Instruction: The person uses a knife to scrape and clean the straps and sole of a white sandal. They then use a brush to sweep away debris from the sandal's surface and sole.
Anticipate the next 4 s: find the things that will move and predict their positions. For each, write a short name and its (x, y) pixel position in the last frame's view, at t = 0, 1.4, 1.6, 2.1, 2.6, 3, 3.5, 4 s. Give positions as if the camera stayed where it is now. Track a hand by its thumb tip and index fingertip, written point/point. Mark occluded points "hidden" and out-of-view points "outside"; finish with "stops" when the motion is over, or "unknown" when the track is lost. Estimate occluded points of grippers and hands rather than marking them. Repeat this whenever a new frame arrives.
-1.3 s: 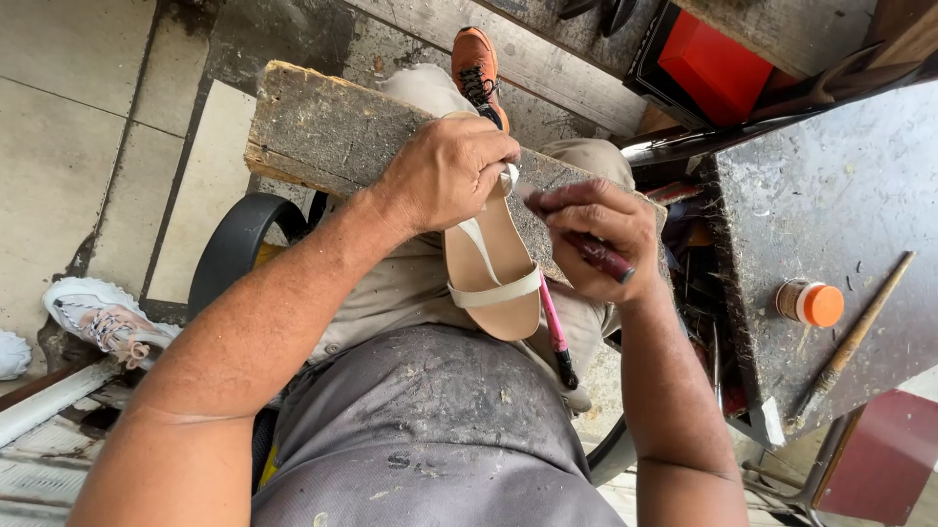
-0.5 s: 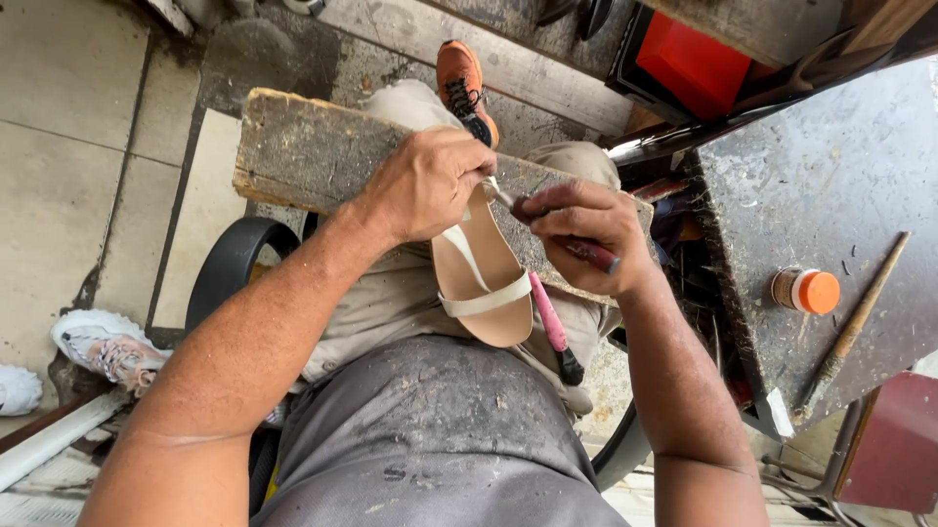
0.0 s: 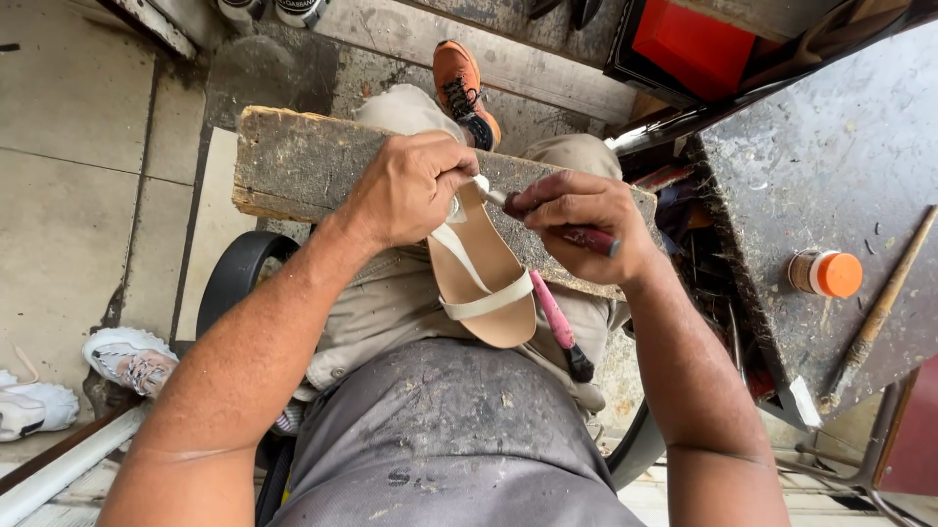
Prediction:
knife with dark red handle: (557, 225) (554, 223) (548, 226) (550, 225) (599, 233) (604, 216) (559, 217) (564, 216)
left hand: (466, 168)/(470, 178) (464, 167)/(470, 179) (465, 170)/(471, 179) (467, 167)/(471, 176) (495, 155)/(505, 140) (495, 155)/(504, 152) (508, 155)/(493, 147) (515, 147)/(493, 155)
right hand: (534, 229)/(523, 230) (532, 228)/(518, 229) (529, 229)/(515, 230) (528, 229)/(515, 230) (561, 235)/(570, 221) (561, 209)/(573, 199) (523, 209)/(528, 207) (528, 208)/(528, 204)

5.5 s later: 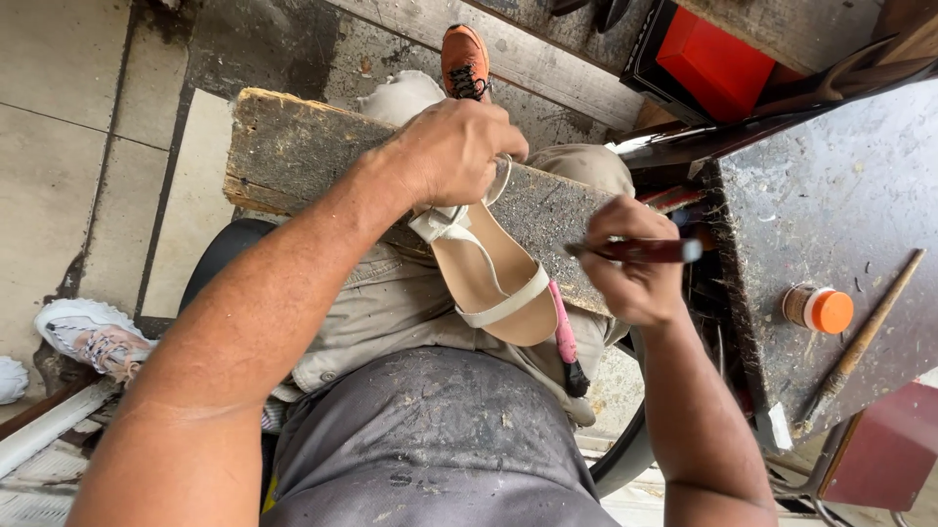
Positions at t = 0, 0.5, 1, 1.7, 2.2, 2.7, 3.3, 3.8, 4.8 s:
white strappy sandal with tan sole: (472, 243) (468, 257) (468, 258) (475, 264) (471, 254) stops
knife with dark red handle: (633, 250) (598, 301) (565, 290) (648, 273) (649, 241) (597, 239) (588, 244) (585, 241) (625, 220)
left hand: (486, 162)/(521, 158) (424, 226)/(445, 186) (459, 170)/(467, 162) (540, 168)/(520, 182) (531, 164)/(532, 179) (529, 158)/(531, 175) (519, 159)/(514, 167) (522, 160)/(517, 171) (531, 165)/(531, 180)
right hand: (589, 256)/(591, 252) (574, 312)/(565, 293) (533, 274)/(547, 270) (595, 248)/(613, 244) (596, 223)/(612, 218) (556, 221)/(558, 223) (552, 225)/(548, 225) (551, 229)/(546, 230) (569, 207)/(578, 205)

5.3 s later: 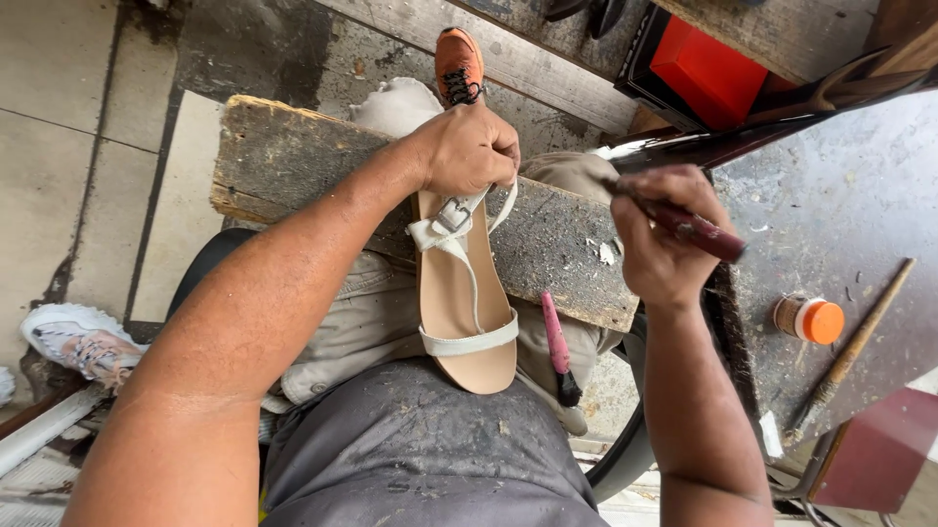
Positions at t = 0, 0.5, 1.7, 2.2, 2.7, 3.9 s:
white strappy sandal with tan sole: (456, 263) (468, 217) (454, 233) (449, 233) (486, 179) (472, 208)
knife with dark red handle: (674, 220) (701, 279) (493, 178) (479, 175) (483, 230) (554, 289)
left hand: (510, 178)/(506, 182) (396, 242)/(390, 218) (401, 247)/(391, 193) (398, 254)/(395, 200) (405, 256)/(398, 199) (407, 263)/(403, 205)
right hand: (622, 197)/(633, 195) (664, 271)/(691, 259) (446, 190)/(468, 170) (440, 190)/(456, 172) (436, 254)/(440, 235) (520, 300)/(534, 289)

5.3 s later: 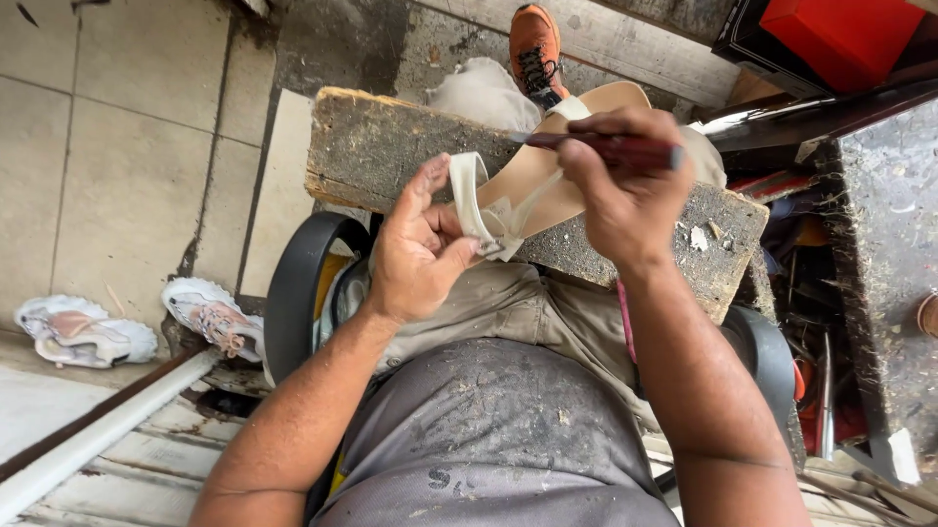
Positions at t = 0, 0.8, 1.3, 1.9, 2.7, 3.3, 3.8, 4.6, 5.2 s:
white strappy sandal with tan sole: (531, 183) (556, 176) (566, 179) (556, 182) (550, 181) (553, 182) (549, 183) stops
knife with dark red handle: (598, 146) (628, 248) (657, 283) (636, 247) (672, 225) (726, 182) (649, 211) (641, 214) (601, 264)
left hand: (473, 240)/(437, 150) (508, 241)/(549, 177) (538, 210)/(587, 163) (521, 208)/(543, 170) (517, 209)/(534, 161) (521, 227)/(538, 189) (528, 212)/(526, 205) (515, 217)/(527, 182) (510, 213)/(519, 164)
right hand: (578, 137)/(611, 121) (599, 243)/(625, 236) (621, 284)/(653, 279) (610, 248)/(639, 244) (628, 210)/(658, 209) (682, 159)/(720, 156) (620, 210)/(640, 211) (610, 215)/(627, 215) (570, 267)/(590, 263)

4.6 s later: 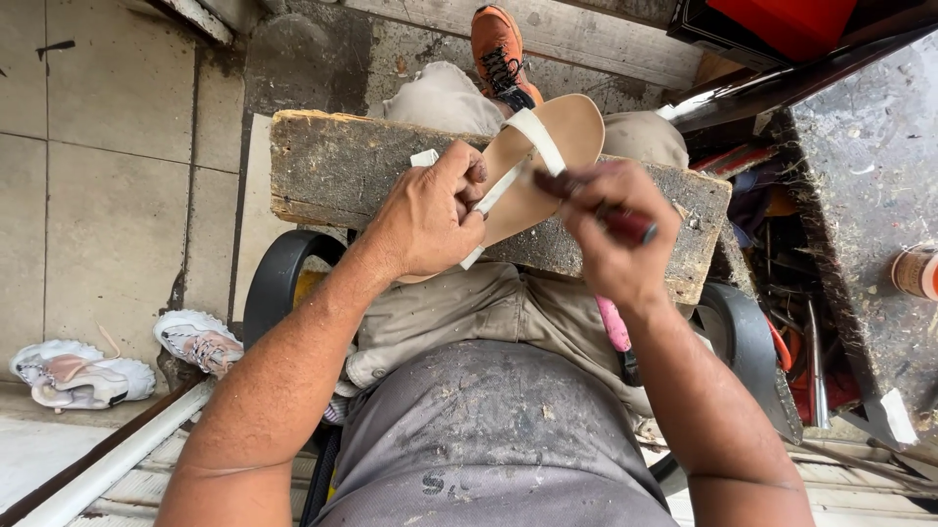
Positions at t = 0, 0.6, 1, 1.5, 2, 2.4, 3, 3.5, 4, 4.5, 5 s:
white strappy sandal with tan sole: (507, 186) (504, 184) (502, 186) (501, 187) (479, 192) (453, 200) (446, 179) (438, 178) (442, 177) (447, 174) (455, 180)
knife with dark red handle: (592, 202) (560, 255) (549, 268) (542, 276) (562, 216) (720, 179) (524, 310) (485, 179) (513, 197) (572, 331) (579, 300)
left hand: (472, 218)/(479, 181) (469, 214)/(472, 165) (471, 216)/(470, 166) (469, 216)/(468, 164) (465, 240)/(478, 245) (490, 240)/(500, 253) (360, 178)/(372, 181) (388, 163)/(374, 141) (390, 167)/(367, 146) (455, 306)/(473, 241) (471, 259)/(487, 234)
right hand: (562, 205)/(578, 204) (530, 261)/(550, 255) (521, 264)/(539, 258) (510, 274)/(525, 267) (539, 228)/(559, 192) (685, 192)/(696, 173) (507, 322)/(494, 309) (458, 193)/(472, 178) (485, 202)/(498, 200) (548, 344)/(549, 330) (547, 309)/(571, 294)

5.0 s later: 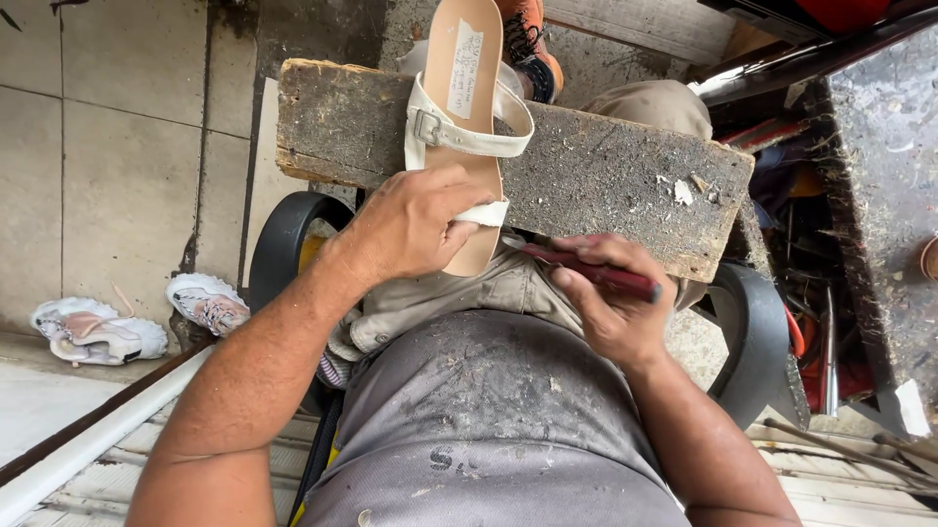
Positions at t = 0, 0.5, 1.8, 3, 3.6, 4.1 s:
white strappy sandal with tan sole: (462, 139) (458, 142) (455, 141) (388, 168) (384, 171) (411, 163)
knife with dark red handle: (583, 266) (513, 242) (554, 229) (475, 329) (477, 327) (516, 289)
left hand: (475, 222)/(492, 196) (475, 218)/(471, 223) (462, 217)/(475, 206) (441, 256)/(393, 207) (430, 257)/(439, 255) (371, 198)/(389, 203)
right hand: (550, 274)/(576, 259) (483, 232)/(507, 247) (501, 247)/(521, 202) (455, 293)/(466, 288) (454, 293)/(467, 286) (496, 269)/(511, 255)

